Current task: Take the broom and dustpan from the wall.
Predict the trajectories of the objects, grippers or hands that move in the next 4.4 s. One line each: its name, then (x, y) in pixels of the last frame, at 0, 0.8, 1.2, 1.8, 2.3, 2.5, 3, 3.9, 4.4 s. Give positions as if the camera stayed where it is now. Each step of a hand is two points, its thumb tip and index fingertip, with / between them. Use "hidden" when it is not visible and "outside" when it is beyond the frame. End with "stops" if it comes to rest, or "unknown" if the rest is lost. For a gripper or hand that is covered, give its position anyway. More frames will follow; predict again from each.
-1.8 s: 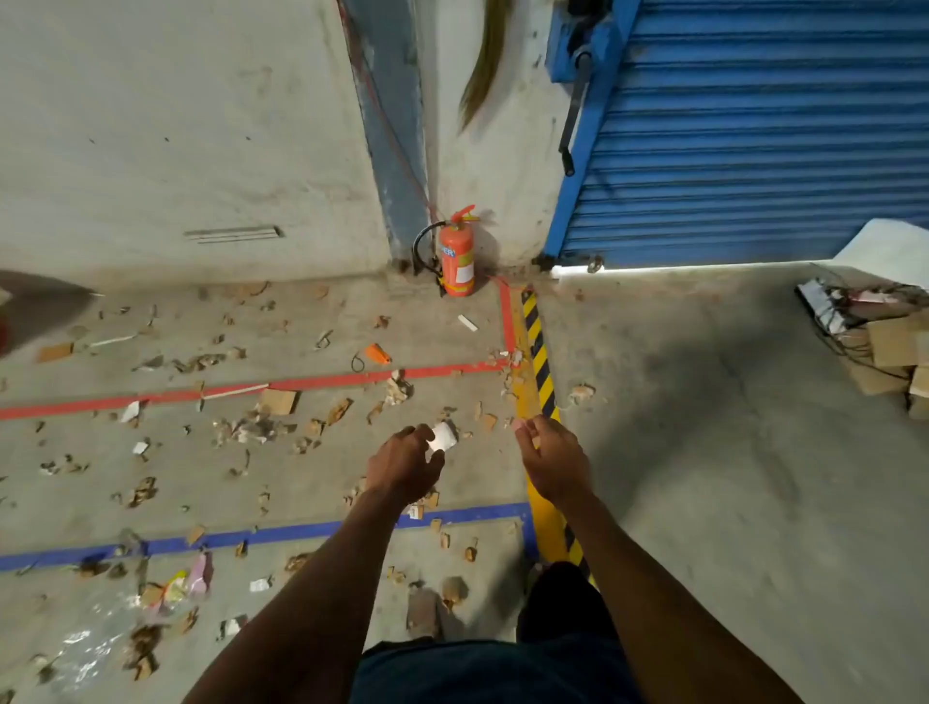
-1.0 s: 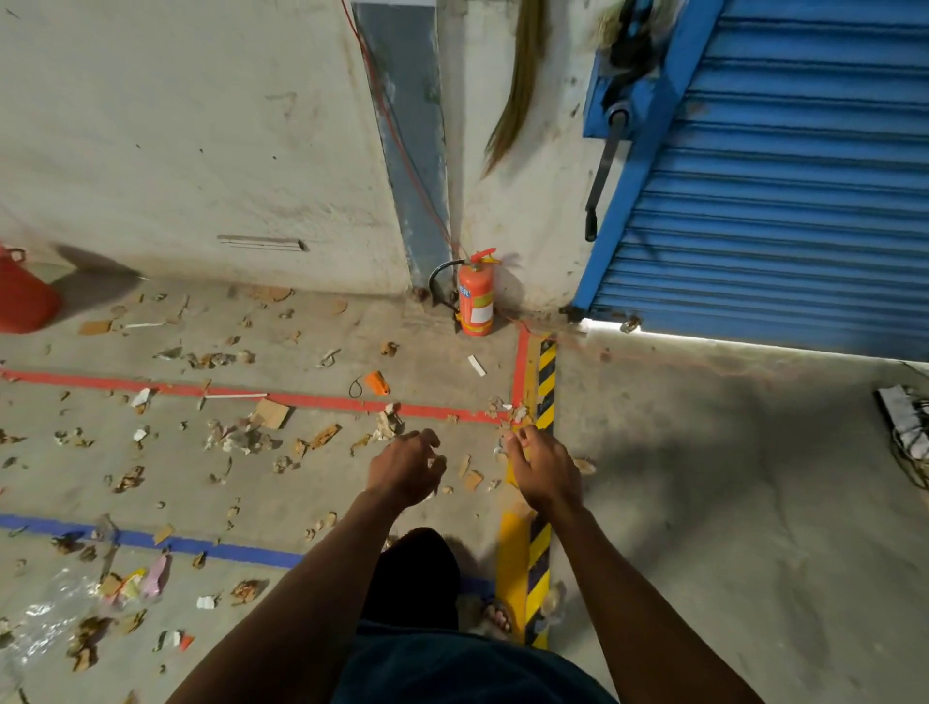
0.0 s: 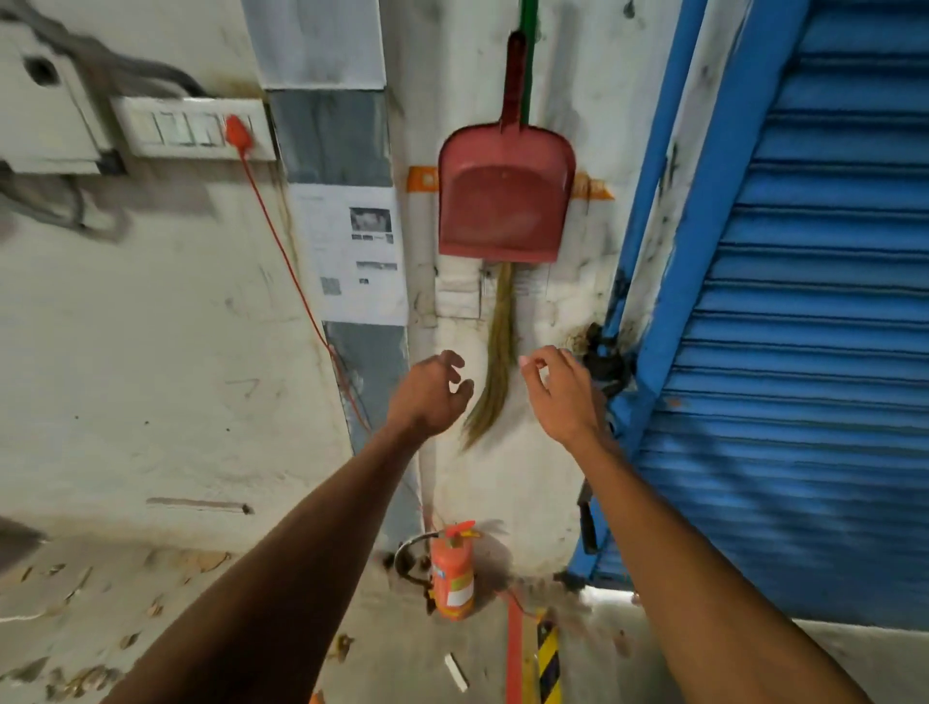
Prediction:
red plastic dustpan: (504, 189) (504, 189) (506, 192) (509, 178) (509, 147) (509, 147) (484, 177) (495, 180) (461, 223)
left hand: (472, 383)/(462, 369) (503, 36)/(491, 41) outside outside outside outside (534, 60)/(544, 64) (629, 97)/(637, 67) (577, 160)/(592, 131)
right hand: (527, 358)/(533, 372) (546, 0)/(548, 23) outside outside outside outside outside (692, 66)/(650, 144) (695, 86)/(648, 222)

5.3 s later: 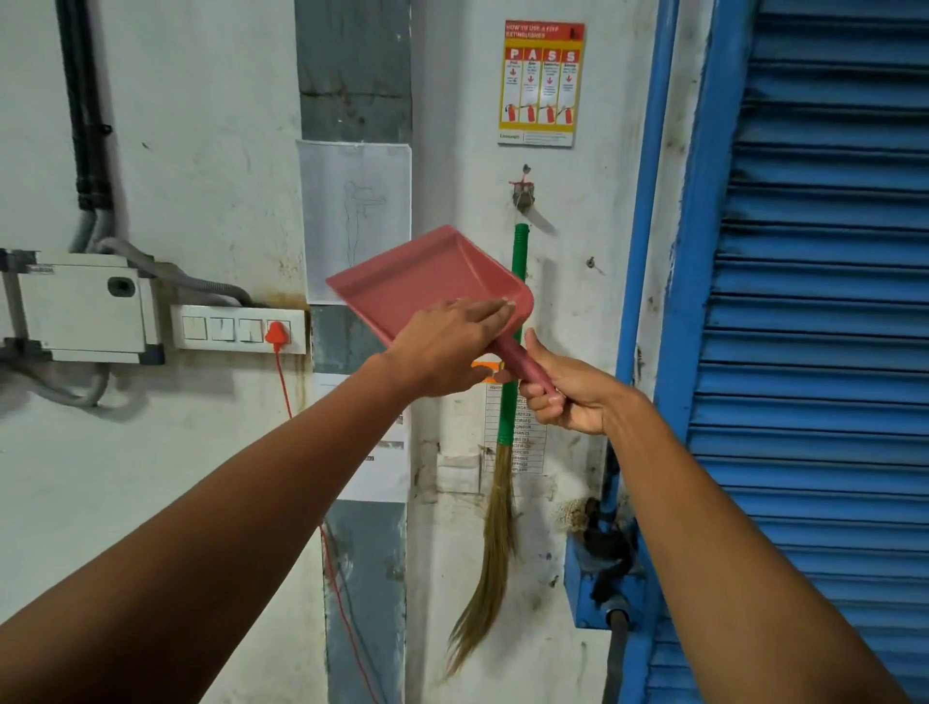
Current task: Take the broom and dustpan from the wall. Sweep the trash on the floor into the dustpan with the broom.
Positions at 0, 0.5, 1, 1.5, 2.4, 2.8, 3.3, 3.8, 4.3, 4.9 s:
red plastic dustpan: (433, 286) (507, 261) (591, 258) (611, 255) (602, 273) (598, 289) (600, 274) (607, 291) (590, 342) (520, 499)
grass broom with green handle: (505, 440) (505, 440) (505, 440) (505, 440) (506, 431) (497, 434) (499, 393) (515, 348) (421, 437) outside
left hand: (490, 363)/(509, 298) (461, 345)/(501, 319) (488, 370)/(514, 343) (513, 401)/(522, 393) (510, 416)/(527, 403) (488, 420)/(492, 420) (493, 381)/(501, 380) (511, 338)/(521, 331) (448, 453)/(460, 443) outside/(406, 682)
right hand: (525, 329)/(497, 380) (519, 343)/(511, 355) (557, 319)/(562, 343) (592, 311)/(577, 328) (583, 321)/(589, 345) (578, 333)/(579, 357) (571, 326)/(577, 347) (575, 348)/(583, 370) (564, 396)/(574, 419) (520, 566)/(541, 588)

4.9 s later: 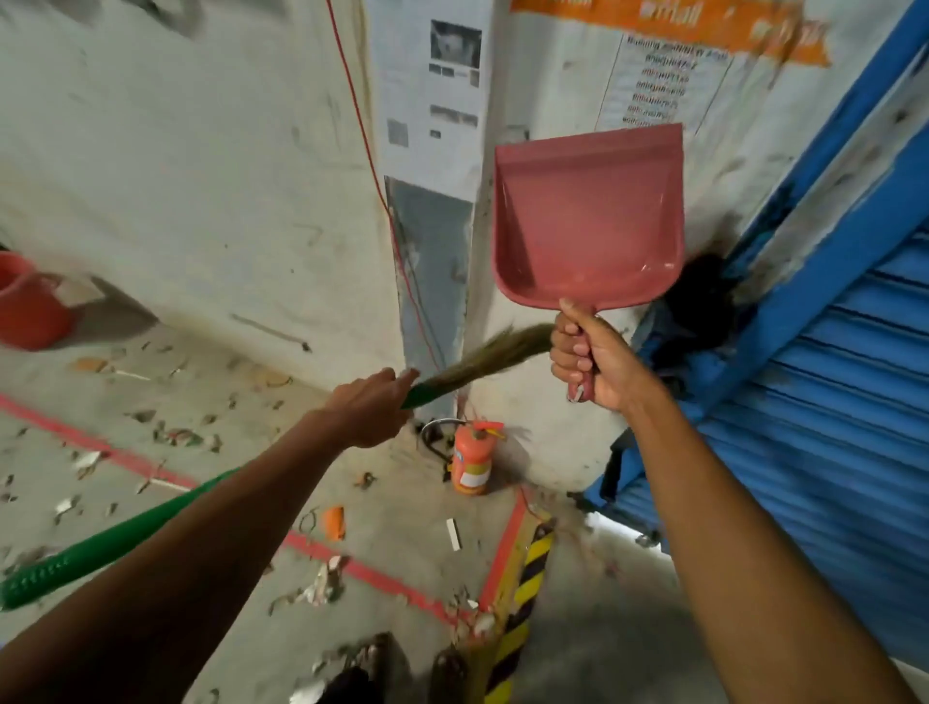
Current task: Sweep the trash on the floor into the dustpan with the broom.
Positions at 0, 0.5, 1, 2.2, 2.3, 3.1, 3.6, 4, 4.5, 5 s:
red plastic dustpan: (589, 222) (534, 375) (537, 498) (789, 598) (773, 603) (629, 653) (618, 649) (596, 658) (613, 674) (591, 695)
grass broom with green handle: (363, 417) (365, 569) (380, 680) outside outside (507, 698) outside (462, 697) outside outside
small white strip: (453, 534) (453, 534) (453, 534) (453, 534) (453, 534) (442, 549) (260, 656) stops
left hand: (414, 408)/(417, 366) (373, 592)/(363, 563) outside/(376, 666) outside outside outside/(510, 702) outside outside/(466, 703) outside outside
right hand: (558, 303)/(574, 332) (525, 446)/(544, 472) (535, 578)/(559, 612) (776, 649)/(801, 679) (759, 649)/(782, 676) (626, 691)/outside (615, 685)/outside (593, 692)/outside outside outside

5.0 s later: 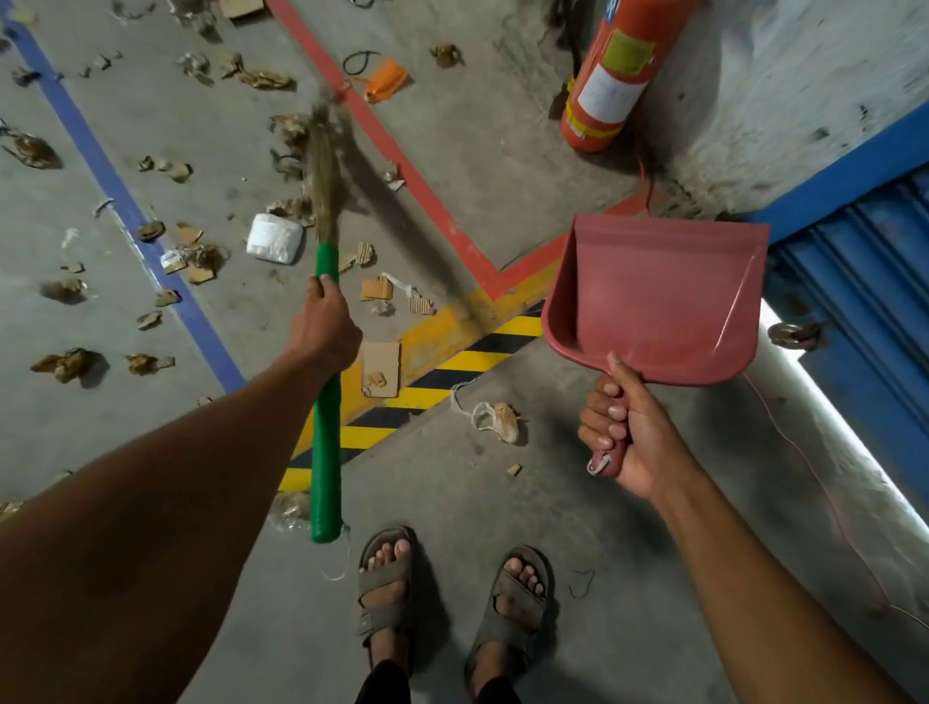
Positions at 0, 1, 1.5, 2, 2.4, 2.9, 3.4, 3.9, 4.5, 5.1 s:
red plastic dustpan: (656, 302) (634, 273) (635, 307) (653, 316) (661, 357) (739, 437) (704, 468) (794, 515) (686, 681) (564, 615)
grass broom with green handle: (327, 290) (335, 271) (403, 389) (332, 343) (412, 441) (394, 415) (353, 433) (524, 614) (353, 547) (343, 595)
crumpled paper with white string: (498, 421) (498, 421) (498, 421) (498, 421) (498, 421) (498, 421) (498, 421) (498, 421) (466, 363) hidden
left hand: (336, 325)/(319, 279) (332, 328)/(333, 274) (392, 437)/(402, 390) (311, 412)/(328, 349) (397, 484)/(403, 437) (370, 491)/(385, 421) (360, 478)/(349, 439) (466, 678)/(512, 618) (320, 609)/(344, 545) (304, 678)/(334, 600)
right hand: (607, 355)/(614, 393) (602, 325)/(606, 368) (603, 357)/(604, 404) (611, 372)/(612, 423) (622, 406)/(625, 458) (686, 483)/(690, 546) (660, 511)/(664, 567) (727, 551)/(728, 618) (630, 700)/outside (529, 649)/outside

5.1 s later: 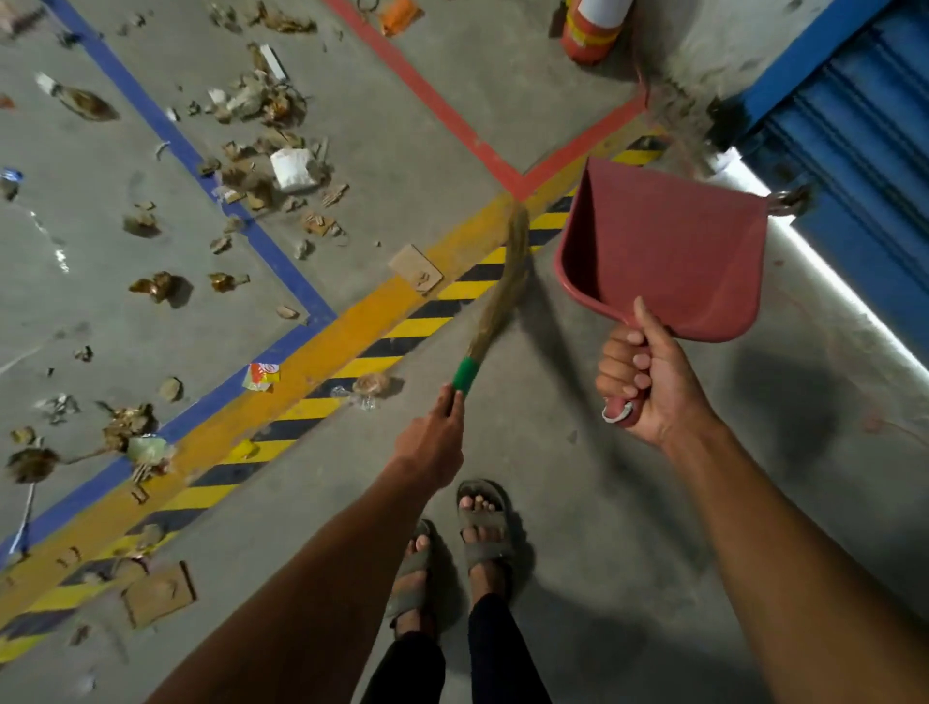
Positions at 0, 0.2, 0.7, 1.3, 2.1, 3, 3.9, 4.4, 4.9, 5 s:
red plastic dustpan: (662, 253) (622, 249) (546, 193) (496, 179) (451, 208) (296, 268) (248, 245) (207, 248) (96, 168) (98, 154)
grass broom with green handle: (463, 377) (389, 346) (396, 294) (300, 236) (253, 257) (71, 305) (99, 272) (114, 311) (55, 294) (77, 285)
flat cardboard rectangle: (415, 269) (402, 259) (143, 198) stops
crumpled brown scrap with clear plastic: (369, 388) (369, 388) (369, 388) (369, 388) (369, 388) (117, 239) (108, 252) stops
left hand: (444, 436)/(456, 384) (391, 394)/(384, 356) (386, 359)/(389, 305) (302, 292)/(295, 245) (252, 326)/(248, 271) (76, 356)/(73, 325) (103, 331)/(94, 283) (135, 349)/(126, 320) (88, 356)/(40, 299) (98, 336)/(60, 298)
right hand: (635, 301)/(636, 342) (601, 296)/(603, 335) (531, 248)/(542, 281) (491, 231)/(505, 262) (444, 265)/(451, 298) (296, 329)/(302, 368) (252, 304)/(254, 342) (220, 305)/(228, 340) (125, 231)/(147, 263) (132, 215)/(151, 242)

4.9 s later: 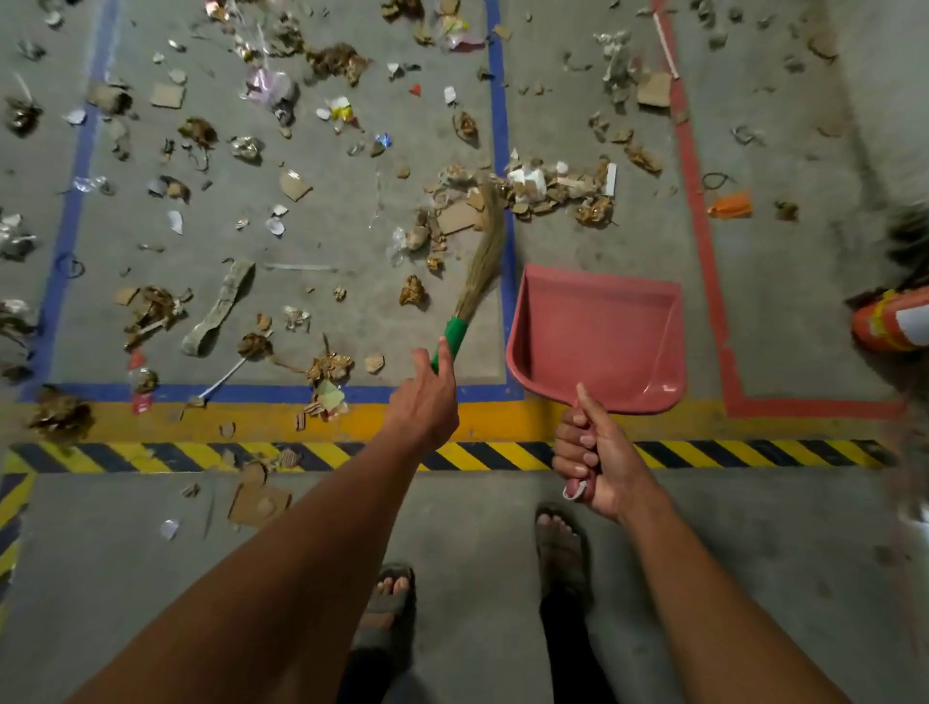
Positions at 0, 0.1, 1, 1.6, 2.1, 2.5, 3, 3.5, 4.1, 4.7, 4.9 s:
red plastic dustpan: (597, 341) (598, 326) (568, 346) (583, 414) (601, 347) (669, 271) (715, 273) (756, 226) (760, 202) (541, 319) (476, 373)
grass broom with green handle: (451, 341) (464, 341) (462, 444) (481, 660) (582, 426) (576, 408) (610, 357) (633, 344) (673, 273) (454, 528) (400, 595)
small white strip: (611, 179) (611, 179) (611, 179) (611, 179) (611, 179) (611, 179) (611, 179) (611, 179) (681, 155) (700, 213) hidden
white square packet: (527, 183) (527, 183) (527, 183) (527, 183) (527, 183) (527, 183) (527, 183) (527, 183) (559, 155) (550, 173) (550, 173)
red, yellow and white wrapper: (445, 410) (445, 410) (445, 410) (445, 410) (491, 355) (527, 313) (570, 261) hidden hidden (617, 244) (617, 244)
left hand: (438, 395)/(440, 338) (452, 384)/(446, 340) (489, 476)/(450, 457) (527, 652)/(487, 679) (621, 451)/(586, 441) (619, 437)/(581, 429) (642, 380)/(609, 371) (672, 375)/(634, 361) (689, 315)/(661, 285) (501, 531)/(458, 548) (437, 583)/(401, 611)
right hand: (576, 385)/(580, 422) (581, 370)/(587, 405) (581, 387)/(611, 408) (610, 441)/(646, 453) (618, 366)/(650, 377) (680, 302)/(713, 318) (729, 302)/(760, 315) (763, 261)/(794, 276) (764, 235)/(795, 251) (565, 346)/(598, 357) (505, 394)/(535, 402)

